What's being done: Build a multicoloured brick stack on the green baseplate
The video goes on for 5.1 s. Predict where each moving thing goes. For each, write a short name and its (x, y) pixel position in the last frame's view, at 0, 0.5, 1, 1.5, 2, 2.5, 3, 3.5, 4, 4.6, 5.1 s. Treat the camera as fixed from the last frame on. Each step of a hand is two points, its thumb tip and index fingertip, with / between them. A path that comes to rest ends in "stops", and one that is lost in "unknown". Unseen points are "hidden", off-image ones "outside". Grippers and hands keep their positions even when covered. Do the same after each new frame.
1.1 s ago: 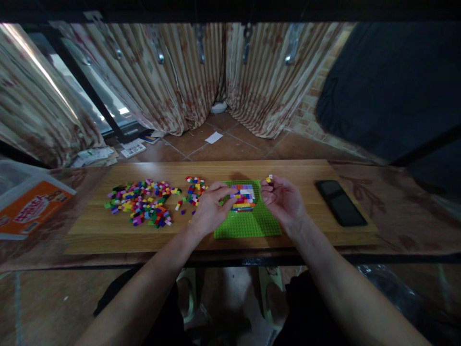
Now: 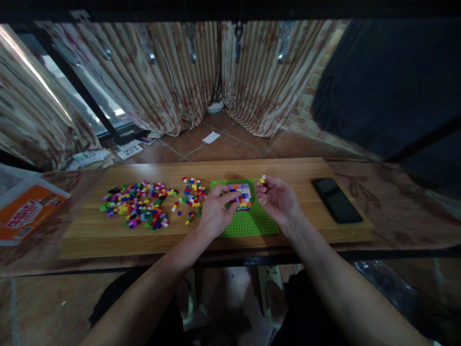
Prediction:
small yellow brick: (262, 181) (261, 181) (260, 182) (257, 190) (255, 200) (254, 196) (253, 192) (253, 188) hidden hidden (204, 216)
small white brick: (264, 177) (262, 177) (261, 178) (250, 184) (235, 195) (224, 192) (224, 195) (225, 193) hidden hidden hidden
left hand: (238, 203)/(241, 194) (234, 198)/(232, 188) (238, 198)/(230, 185) (227, 189)/(226, 186) (237, 195)/(237, 203) (226, 193)/(226, 202) (225, 199)/(230, 197) (227, 197)/(230, 198) (223, 197)/(229, 193) (179, 208)/(183, 212) (188, 214)/(194, 216)
right hand: (264, 179)/(266, 179) (263, 180)/(265, 180) (261, 180)/(263, 181) (251, 185)/(253, 186) (235, 200)/(233, 201) (246, 193)/(243, 192) (258, 186)/(256, 184) (247, 193)/(245, 186) (247, 190)/(245, 186) (205, 231)/(204, 234) (208, 223)/(203, 214)

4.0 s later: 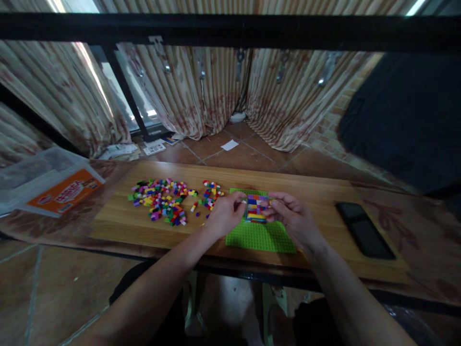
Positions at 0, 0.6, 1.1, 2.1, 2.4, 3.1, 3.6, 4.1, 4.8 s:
left hand: (243, 205)/(248, 201) (198, 209)/(201, 213) (206, 216)/(211, 218) (213, 218)/(214, 219) (216, 217)/(217, 220) (247, 211)/(247, 211) (248, 206)/(254, 204) (255, 209)/(259, 210) (253, 208)/(253, 203)
right hand: (271, 202)/(268, 197) (222, 236)/(220, 239) (224, 228)/(219, 218) (230, 229)/(224, 224) (232, 228)/(225, 224) (250, 211)/(246, 209) (267, 198)/(263, 198) stops

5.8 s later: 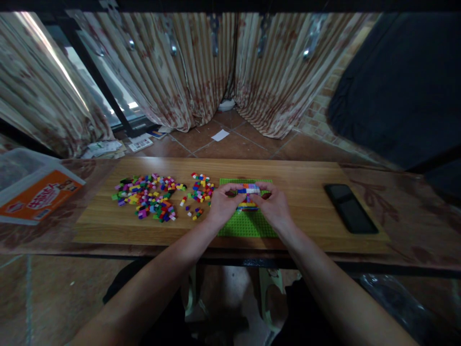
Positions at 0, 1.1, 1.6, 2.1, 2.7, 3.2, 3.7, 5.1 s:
left hand: (245, 194)/(244, 188) (211, 202)/(215, 204) (207, 209)/(214, 209) (225, 196)/(230, 196) (239, 199)/(243, 198) (239, 199)/(242, 198) (240, 198)/(242, 193) (230, 193)/(234, 187)

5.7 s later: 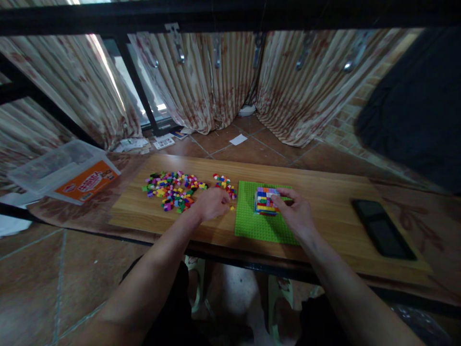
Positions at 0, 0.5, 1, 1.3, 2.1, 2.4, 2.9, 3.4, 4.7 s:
left hand: (225, 206)/(228, 209) (239, 200)/(243, 203) (255, 201)/(261, 198) (256, 202)/(262, 193) (258, 198)/(260, 192) (259, 199)/(259, 192) (260, 198)/(257, 194) (230, 189)/(233, 190) (261, 202)/(262, 206)

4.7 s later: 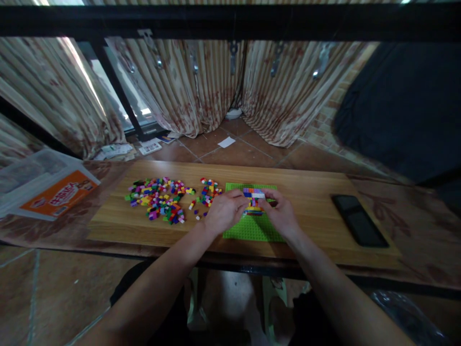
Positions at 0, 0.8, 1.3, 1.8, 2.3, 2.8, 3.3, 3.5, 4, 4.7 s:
left hand: (247, 204)/(249, 209) (251, 208)/(248, 209) (251, 212)/(251, 205) (201, 198)/(208, 200) (212, 202)/(211, 201) (220, 198)/(219, 201) (240, 203)/(244, 204) (245, 204)/(248, 204) (245, 204)/(244, 204) (237, 202)/(241, 202)
right hand: (260, 199)/(258, 192) (259, 199)/(257, 191) (260, 199)/(258, 192) (259, 198)/(258, 193) (259, 199)/(258, 193) (259, 199)/(258, 193) (263, 197)/(261, 190) (252, 205)/(248, 198) (263, 199)/(260, 199) (274, 197)/(272, 199)

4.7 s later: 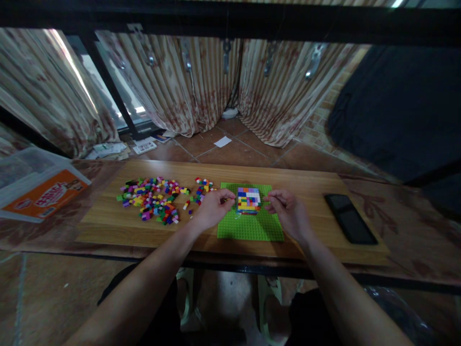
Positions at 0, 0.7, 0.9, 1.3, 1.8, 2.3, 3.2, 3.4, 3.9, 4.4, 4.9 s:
small red brick: hidden hidden hidden hidden hidden hidden hidden hidden (240, 199) (246, 205) (266, 200)
left hand: (232, 202)/(236, 202) (232, 202)/(236, 203) (232, 202)/(236, 203) (232, 203)/(237, 204) (231, 203)/(236, 203) (233, 203)/(237, 204) (233, 202)/(237, 203) (233, 202)/(237, 203) (238, 202)/(244, 201) (247, 212)/(251, 203) (249, 211)/(248, 207)
right hand: (268, 197)/(267, 198) (259, 208)/(258, 207) (260, 207)/(260, 207) (261, 207)/(258, 209) (264, 212)/(256, 209) (264, 212)/(254, 208) (263, 204)/(263, 202) (258, 206)/(260, 204) (258, 204)/(261, 203) (250, 212)/(245, 209) (267, 203)/(265, 202)

